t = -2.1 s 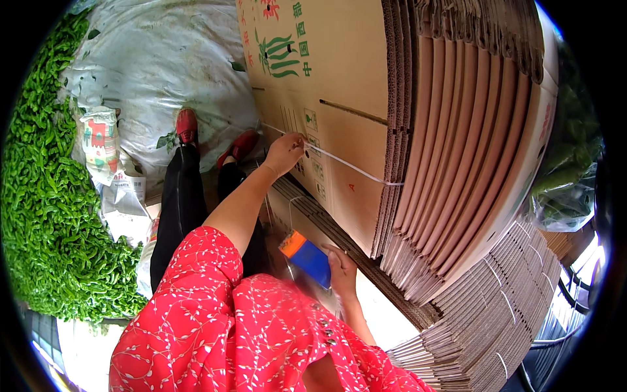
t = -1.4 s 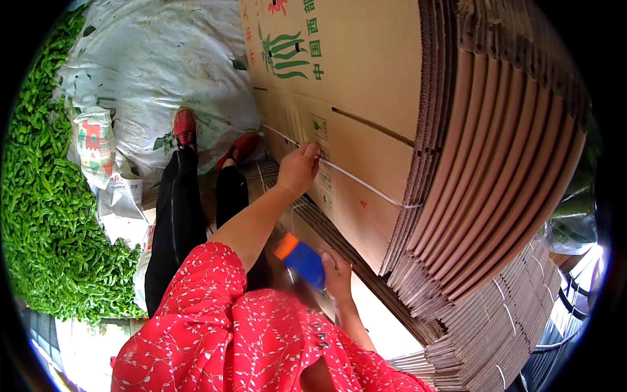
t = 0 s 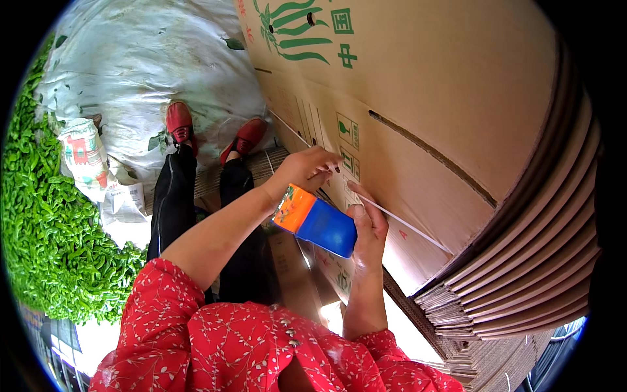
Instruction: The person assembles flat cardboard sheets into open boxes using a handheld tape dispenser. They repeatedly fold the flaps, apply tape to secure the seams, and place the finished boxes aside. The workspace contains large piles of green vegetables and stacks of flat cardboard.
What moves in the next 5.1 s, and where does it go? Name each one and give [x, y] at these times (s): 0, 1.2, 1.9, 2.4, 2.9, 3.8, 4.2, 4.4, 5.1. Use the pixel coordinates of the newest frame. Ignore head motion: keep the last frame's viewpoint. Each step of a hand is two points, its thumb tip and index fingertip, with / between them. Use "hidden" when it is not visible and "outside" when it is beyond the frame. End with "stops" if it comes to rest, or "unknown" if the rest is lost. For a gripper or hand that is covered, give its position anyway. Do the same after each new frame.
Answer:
blue and orange tape dispenser: [315, 221] [314, 216] [328, 221] [336, 316] [420, 328] hidden hidden hidden hidden
printed cardboard box: [377, 122] [377, 122] [377, 122] [387, 59] [347, 18] hidden hidden [60, 63] hidden
white plastic strap: [377, 207] [377, 212] [391, 218] [403, 278] [395, 229] stops
left hand: [329, 172]/[334, 163] [334, 186]/[331, 179] [339, 173]/[331, 169] [433, 213]/[487, 193] [372, 218]/[383, 202] [104, 291]/[98, 281] [92, 244]/[82, 225] [97, 157]/[91, 148] unknown
right hand: [355, 209]/[354, 187] [360, 206]/[345, 202] [371, 212]/[351, 200] [363, 299]/[356, 300] [438, 342]/[447, 311] unknown

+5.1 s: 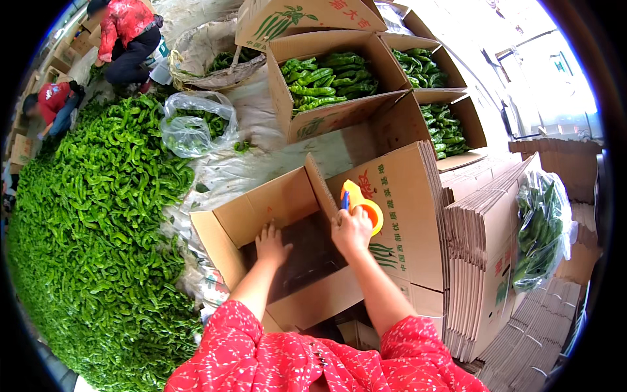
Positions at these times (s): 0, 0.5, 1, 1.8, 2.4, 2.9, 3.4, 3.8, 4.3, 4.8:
blue and orange tape dispenser: [360, 206] [338, 222] [317, 208] [292, 234] [292, 231] [346, 343] [333, 336] [329, 318] [397, 217] [377, 229]
printed cardboard box: [284, 247] [288, 254] [283, 235] [282, 226] [292, 240] [295, 248] stops
left hand: [290, 240]/[277, 224] [246, 186]/[235, 173] [277, 183]/[264, 170] [275, 187]/[269, 192] [292, 178]/[281, 173] [290, 181]/[277, 178] [310, 256]/[305, 236] [299, 321]/[304, 318] [234, 280]/[238, 281] [242, 256]/[252, 252]
right hand: [334, 219]/[341, 219] [301, 238]/[316, 233] [321, 231]/[328, 206] [292, 264]/[308, 230] [288, 248]/[296, 228] [342, 357]/[349, 339] [326, 334]/[328, 321] [351, 326]/[329, 304] [412, 228]/[397, 206] [343, 212]/[347, 214]

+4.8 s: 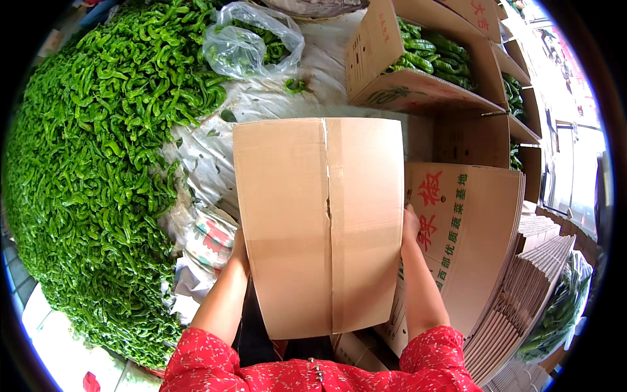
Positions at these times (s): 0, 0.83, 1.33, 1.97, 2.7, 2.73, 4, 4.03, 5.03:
blue and orange tape dispenser: [435, 242] [389, 249] [336, 260] [451, 182] hidden hidden [345, 252] [329, 270] [284, 300]
printed cardboard box: [323, 225] [316, 198] [321, 171] [321, 171] [308, 165] [300, 153] [287, 216] stops
left hand: [249, 219]/[263, 216] [232, 248]/[241, 244] [280, 255]/[300, 245] [215, 132]/[217, 141] [207, 135]/[230, 135] [194, 127]/[220, 127] [236, 268]/[246, 248] [252, 279]/[266, 259] [245, 283]/[253, 283]
right hand: [393, 203]/[394, 207] [385, 262]/[403, 241] [365, 295]/[353, 230] [458, 201]/[453, 171] [399, 151]/[384, 152] [401, 141]/[385, 140] [367, 285]/[375, 234] [352, 304]/[352, 250] [319, 324]/[295, 285]

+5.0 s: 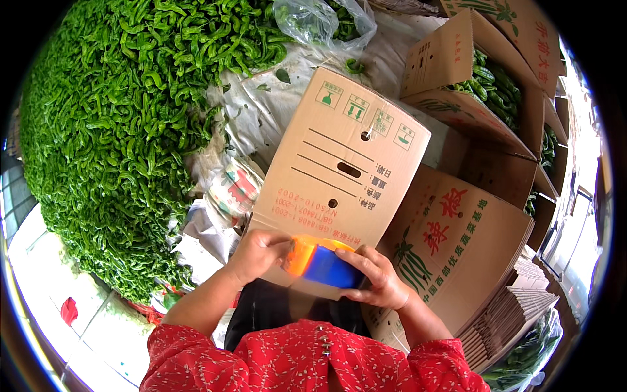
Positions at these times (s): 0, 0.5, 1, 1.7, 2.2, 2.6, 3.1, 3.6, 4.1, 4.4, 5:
blue and orange tape dispenser: [324, 263] [388, 250] [388, 249] [388, 246] [429, 259] [409, 262] [373, 266] [318, 270] [364, 311] [400, 333] [405, 370]
printed cardboard box: [338, 181] [338, 181] [328, 186] [348, 174] [313, 234] [186, 323] [149, 322] [172, 299] [170, 303] [156, 271] [156, 271]
printed cardboard box: [446, 250] [446, 250] [446, 250] [446, 250] [446, 250] [446, 250] [446, 250] [446, 250] [446, 250] [446, 250] [441, 281]
left hand: [288, 239]/[294, 241] [259, 192]/[259, 188] [260, 182]/[264, 180] [288, 257]/[291, 244] [289, 221]/[288, 206] [158, 371]/[155, 360] [142, 356]/[142, 352] [167, 336]/[166, 332] [171, 308]/[175, 307] [362, 309]/[353, 313] [435, 324]/[444, 322]
right hand: [345, 291]/[341, 252] [387, 265]/[390, 245] [361, 219]/[367, 218] [383, 251]/[387, 239] [430, 266]/[434, 249] [388, 253]/[388, 229] [302, 270]/[299, 244] [325, 286]/[328, 258] [356, 318]/[372, 296] [402, 334]/[407, 323] [408, 376]/[411, 368]

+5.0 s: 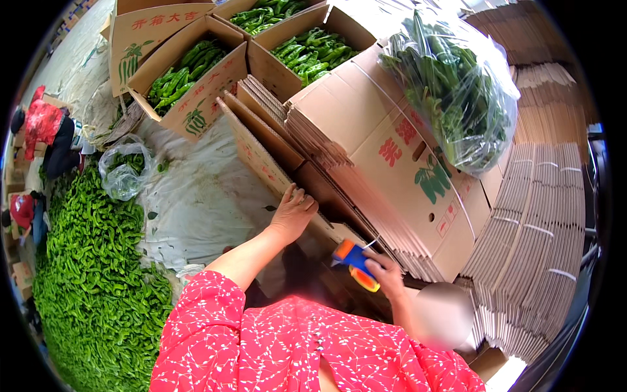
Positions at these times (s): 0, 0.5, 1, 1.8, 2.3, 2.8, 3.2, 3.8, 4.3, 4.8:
blue and orange tape dispenser: [357, 264] [278, 237] [240, 220] [193, 140] [185, 142] [174, 149] [172, 163] [181, 168] [160, 215] [175, 222]
printed cardboard box: [284, 186] [242, 226] [220, 228] [186, 218] [185, 216] [182, 227] [169, 222] [182, 218] [158, 207] [158, 207]
left hand: [306, 213]/[313, 202] [290, 272]/[294, 260] [243, 288]/[245, 289] [227, 298]/[217, 301] [217, 244]/[217, 243] [184, 229]/[174, 219] [123, 201]/[116, 194] [160, 181]/[150, 177] [135, 203]/[144, 203] [134, 167]/[134, 168]
right hand: [367, 263]/[365, 254] [263, 260]/[270, 243] [230, 232]/[237, 221] [177, 152]/[186, 146] [179, 158]/[189, 154] [167, 165]/[174, 162] [163, 187]/[171, 179] [184, 191]/[174, 182] [162, 230]/[169, 206] [182, 242]/[173, 217]

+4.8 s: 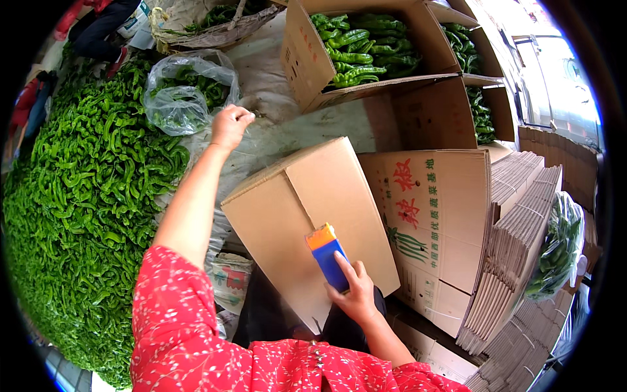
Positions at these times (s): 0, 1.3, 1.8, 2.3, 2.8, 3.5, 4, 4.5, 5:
blue and orange tape dispenser: [330, 258] [352, 313] [370, 332] [350, 314] [419, 217] hidden hidden [402, 229] [321, 288]
printed cardboard box: [312, 225] [339, 244] [320, 242] [320, 242] [320, 242] [318, 225] [278, 193] [314, 240] [314, 240]
left hand: [253, 118]/[249, 118] [341, 212]/[334, 185] [343, 332]/[346, 326] [325, 331]/[324, 322] [251, 295]/[254, 293] [267, 235]/[273, 231] [252, 271]/[257, 265] [271, 293]/[267, 284] [283, 291]/[283, 290]
right hand: [330, 286]/[338, 254] [344, 299]/[348, 290] [387, 339]/[370, 320] [375, 315]/[340, 308] [443, 228]/[419, 208] [369, 178]/[375, 181] [366, 217]/[367, 211] [401, 248]/[415, 223] [349, 300]/[322, 276]

